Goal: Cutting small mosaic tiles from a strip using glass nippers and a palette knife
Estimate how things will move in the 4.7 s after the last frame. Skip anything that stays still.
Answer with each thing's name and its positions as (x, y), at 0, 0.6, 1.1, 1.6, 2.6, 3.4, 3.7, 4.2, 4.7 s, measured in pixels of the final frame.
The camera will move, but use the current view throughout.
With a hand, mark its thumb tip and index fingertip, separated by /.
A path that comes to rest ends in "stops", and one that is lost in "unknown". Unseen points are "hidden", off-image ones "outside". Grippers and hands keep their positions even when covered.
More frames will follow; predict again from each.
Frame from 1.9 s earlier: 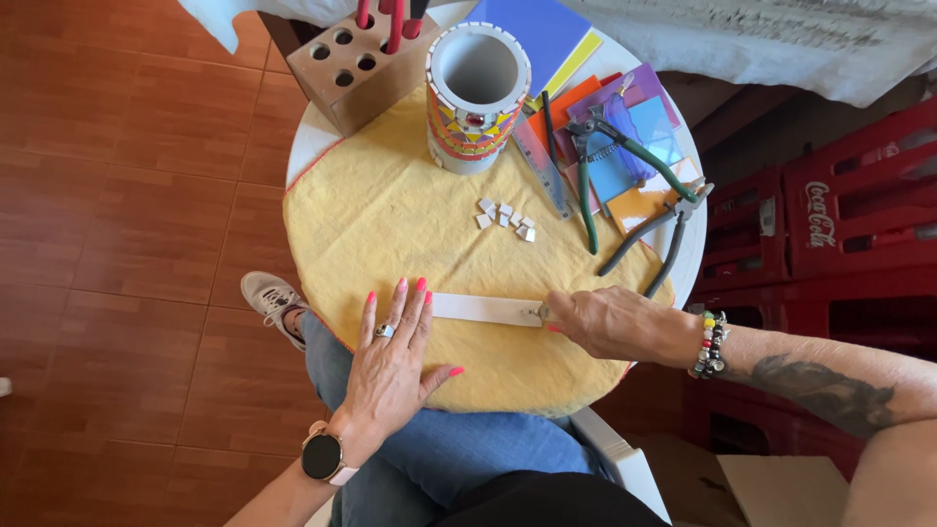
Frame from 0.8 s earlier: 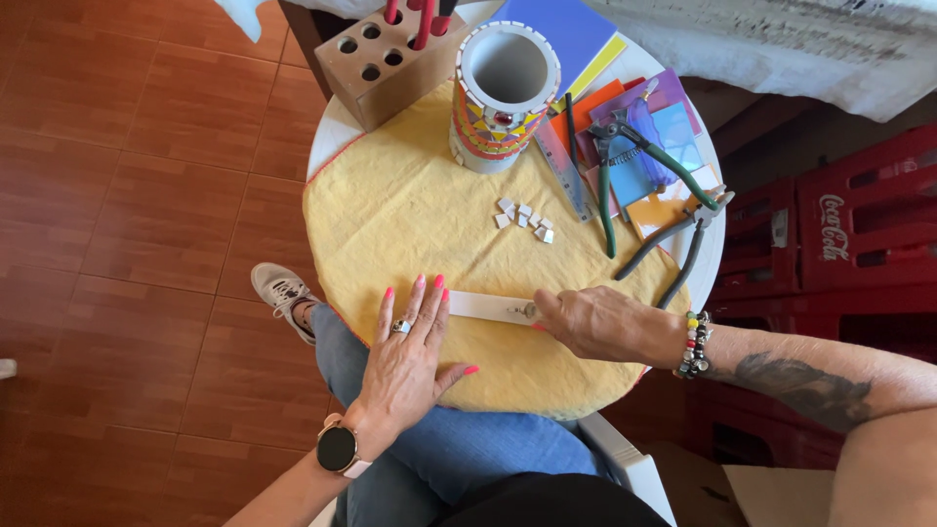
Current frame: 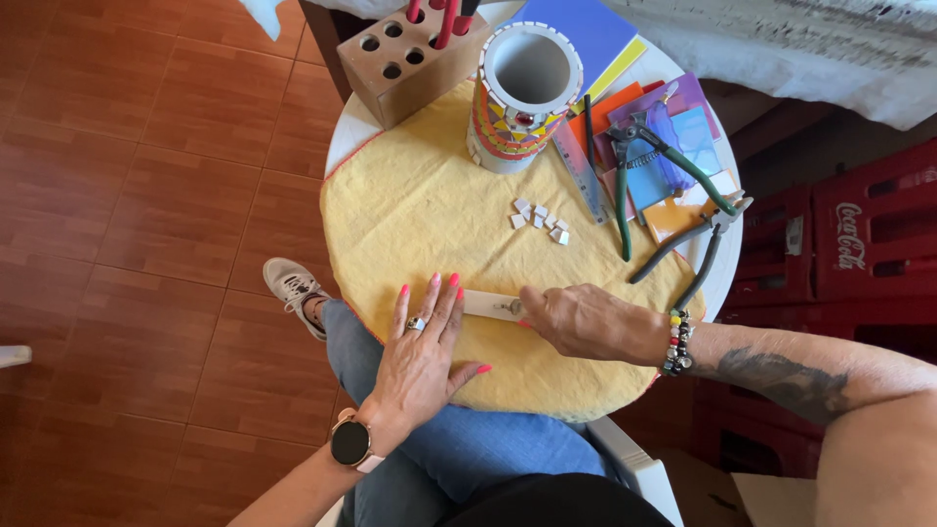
white tile strip: (489, 305) (489, 305) (489, 305) (489, 305) (489, 305) (577, 324) (551, 307) (489, 296) (478, 292)
clear-handled glass cutter: (521, 307) (494, 305) (484, 307) (526, 311) (673, 342) (644, 330) stops
gray-handled flat-jaw pliers: (703, 242) (703, 242) (703, 242) (703, 242) (703, 242) (728, 245) (819, 264) (704, 266) (716, 307)
left hand: (488, 371)/(463, 295) (488, 371)/(463, 297) (485, 373)/(464, 301) (473, 333)/(472, 288) (482, 320)/(471, 286) (573, 324)/(576, 291) (502, 278)/(542, 276) (411, 273)/(457, 265) (390, 276)/(441, 259)
right hand: (527, 320)/(533, 307) (501, 318)/(504, 303) (498, 323)/(487, 290) (546, 314)/(549, 287) (696, 303)/(706, 287) (729, 267)/(732, 281) (801, 283)/(789, 294) (701, 289)/(676, 277) (743, 334)/(651, 305)

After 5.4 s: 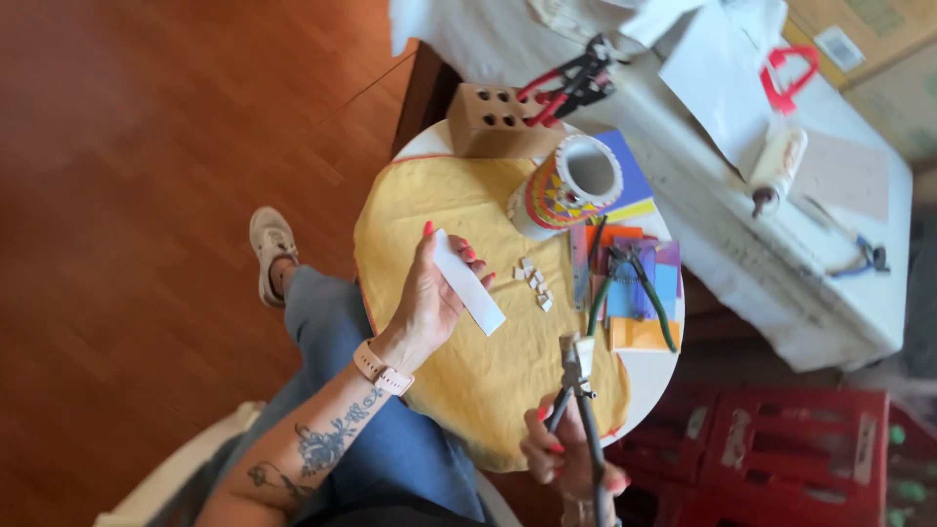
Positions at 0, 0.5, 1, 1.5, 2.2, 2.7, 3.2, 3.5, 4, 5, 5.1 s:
white tile strip: (467, 283) (462, 293) (447, 282) (425, 276) (434, 285) (446, 291) (446, 293) (446, 288) (458, 286) (461, 287) (466, 286)
gray-handled flat-jaw pliers: (575, 405) (537, 400) (539, 409) (554, 365) (548, 364) (542, 359) (533, 359) (520, 359) (524, 353) stops
left hand: (431, 225)/(458, 250) (429, 226)/(453, 254) (422, 253)/(478, 255) (383, 222)/(453, 236) (404, 225)/(461, 241) (404, 223)/(454, 243) (401, 230)/(450, 247) (403, 216)/(448, 247) (418, 208)/(452, 250) (421, 211)/(455, 252) (430, 213)/(461, 250)
right hand: (616, 482)/(544, 420) (537, 442)/(535, 464) (540, 449)/(524, 444) (559, 403)/(533, 398) (553, 395)/(558, 409) (551, 393)/(549, 403) (542, 395)/(546, 405) (526, 396)/(543, 384) (531, 386)/(542, 388) (534, 383)/(547, 394) (538, 387)/(536, 365)

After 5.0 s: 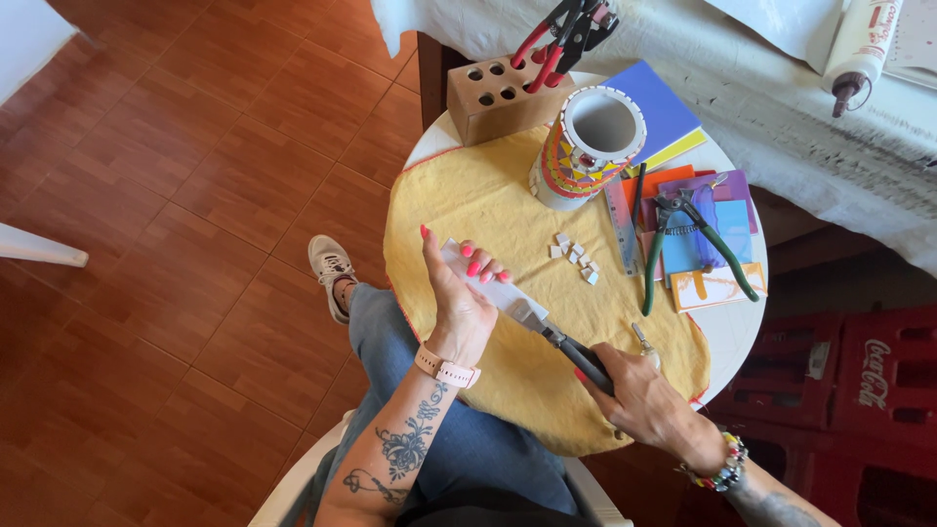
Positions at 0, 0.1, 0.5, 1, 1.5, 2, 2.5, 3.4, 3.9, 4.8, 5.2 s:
white tile strip: (493, 284) (498, 281) (512, 281) (525, 301) (513, 305) (502, 336) (506, 309) (508, 332) (517, 343) (522, 333) (527, 311)
narrow white tile strip: hidden hidden (525, 272) (538, 293) (531, 287) stops
gray-handled flat-jaw pliers: (564, 344) (569, 343) (620, 411) (764, 326) (730, 316) (739, 315) stops
green-handled glass nippers: (684, 236) (684, 236) (684, 236) (684, 236) (684, 236) (684, 236) (692, 259) (598, 344) (604, 353) (618, 350) (678, 342)
left hand: (421, 227)/(465, 259) (431, 226)/(470, 255) (498, 242)/(507, 232) (520, 258)/(531, 248) (504, 293)/(502, 273) (482, 347)/(490, 326) (494, 318)/(499, 307) (498, 339)/(502, 326) (509, 350)/(515, 336) (520, 344)/(518, 331) (522, 333)/(518, 310)
right hand: (581, 373)/(598, 380) (583, 377)/(580, 353) (641, 435)/(614, 388) (725, 355)/(771, 331) (695, 337)/(755, 324) (624, 282)/(730, 241) (670, 317)/(735, 265) (624, 366)/(630, 350) (633, 376)/(638, 357) (643, 371)/(654, 358) (647, 356)/(636, 386)

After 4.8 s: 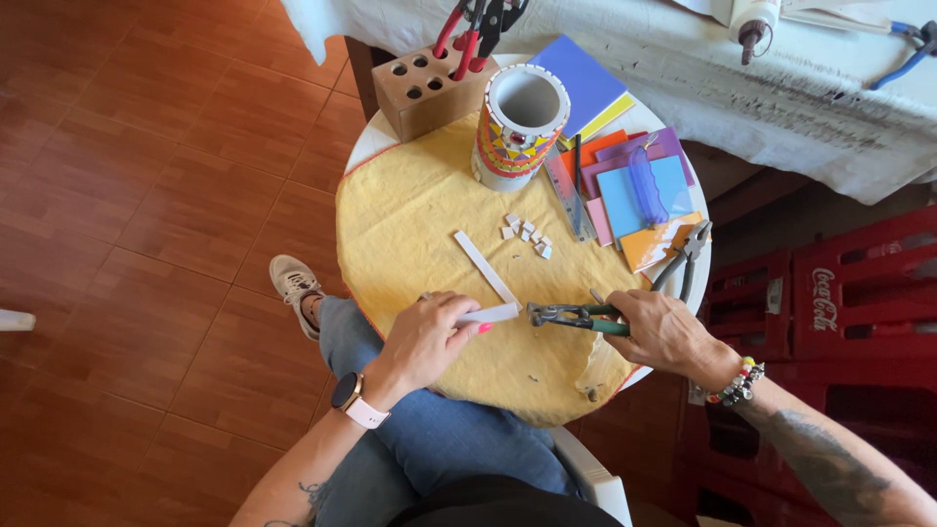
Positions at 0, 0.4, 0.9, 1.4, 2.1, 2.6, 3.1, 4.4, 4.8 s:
white tile strip: (483, 315) (485, 293) (480, 292) (475, 292) (478, 263) (473, 302) (482, 311) (489, 326) (490, 323)
green-handled glass nippers: (581, 316) (630, 297) (663, 316) (669, 317) (636, 309) (591, 342) (584, 358) (594, 350) (592, 340)
left hand: (482, 326)/(480, 314) (484, 315)/(477, 294) (525, 255)/(515, 253) (545, 363)/(551, 355) (489, 277)/(480, 268) (458, 286)/(454, 278) (442, 269)/(452, 315) (519, 324)/(532, 320) (523, 321)/(531, 315)
right hand: (606, 332)/(615, 318) (603, 316)/(597, 346) (616, 336)/(613, 355) (623, 336)/(619, 357) (617, 331)/(612, 350) (618, 366)/(622, 352) (610, 383)/(608, 363) (611, 366)/(629, 360) (615, 356)/(632, 345)

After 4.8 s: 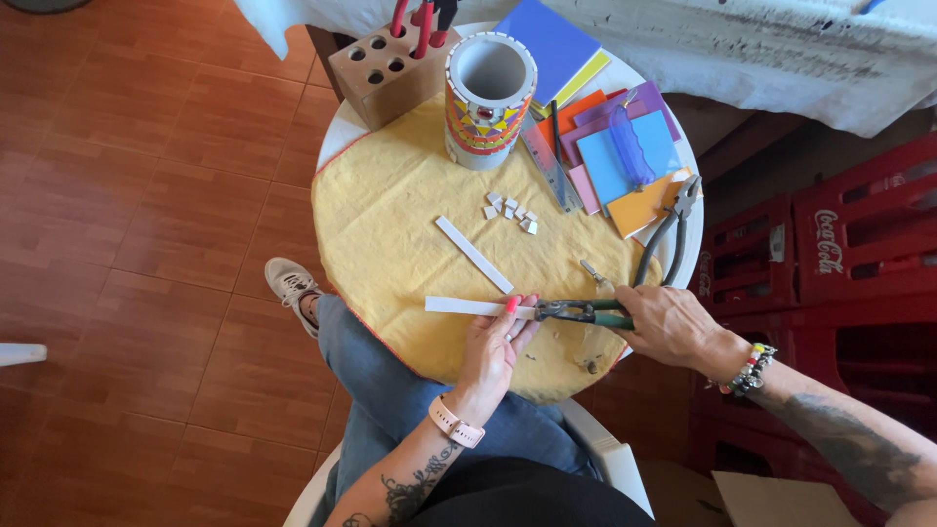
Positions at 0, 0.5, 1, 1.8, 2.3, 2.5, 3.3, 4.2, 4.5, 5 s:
white tile strip: (479, 307) (486, 305) (485, 306) (461, 282) (446, 247) (447, 240) (454, 228) (466, 220) stops
green-handled glass nippers: (586, 312) (595, 319) (597, 320) (594, 293) (554, 234) (553, 225) (552, 219) stops
left hand: (512, 301)/(520, 294) (522, 299)/(530, 295) (519, 301)/(528, 297) (485, 281)/(489, 268) (461, 244)/(464, 238) (462, 236)/(464, 231) (459, 225)/(459, 221) (438, 215)/(439, 218) stops
right hand: (610, 326)/(627, 313) (613, 335)/(622, 316) (613, 334)/(621, 319) (609, 312)/(610, 299) (570, 255)/(576, 237) (570, 245)/(572, 228) (574, 235)/(580, 219) (567, 226)/(572, 209) stops

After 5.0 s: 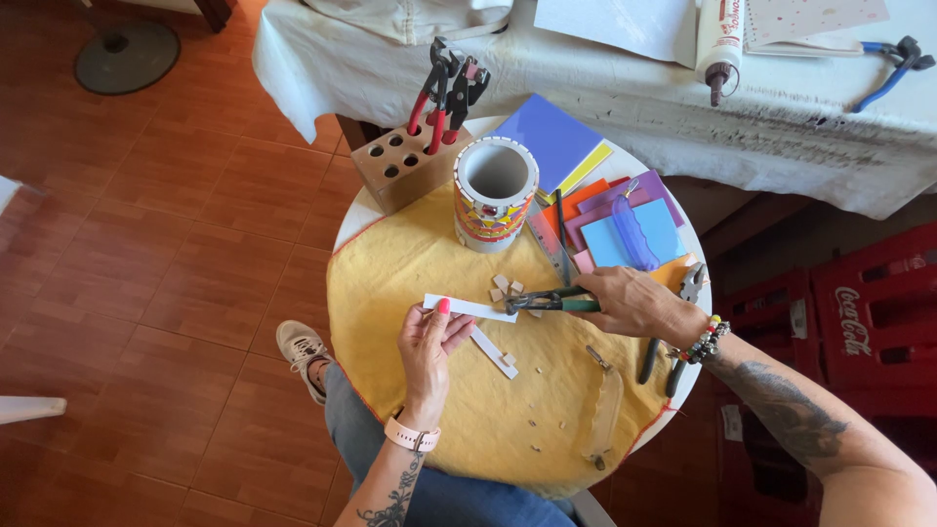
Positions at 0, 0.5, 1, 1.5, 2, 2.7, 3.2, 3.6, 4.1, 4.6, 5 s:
left hand: (441, 301)/(445, 303) (443, 300)/(446, 301) (443, 293)/(440, 288) (452, 299)/(446, 296) (454, 299)/(450, 299) (460, 301)/(457, 297) (457, 296)/(459, 296) (460, 292)/(462, 293) (465, 295)/(468, 295) (463, 294)/(466, 292) (466, 292)/(465, 285)
right hand: (569, 318)/(574, 294) (576, 315)/(582, 298) (577, 303)/(589, 288) (573, 323)/(582, 310) (575, 322)/(587, 313) (568, 318)/(575, 302) (574, 318)/(586, 307) (574, 312)/(586, 294) (568, 315)/(575, 295) (570, 316)/(584, 302) (572, 308)/(588, 295)

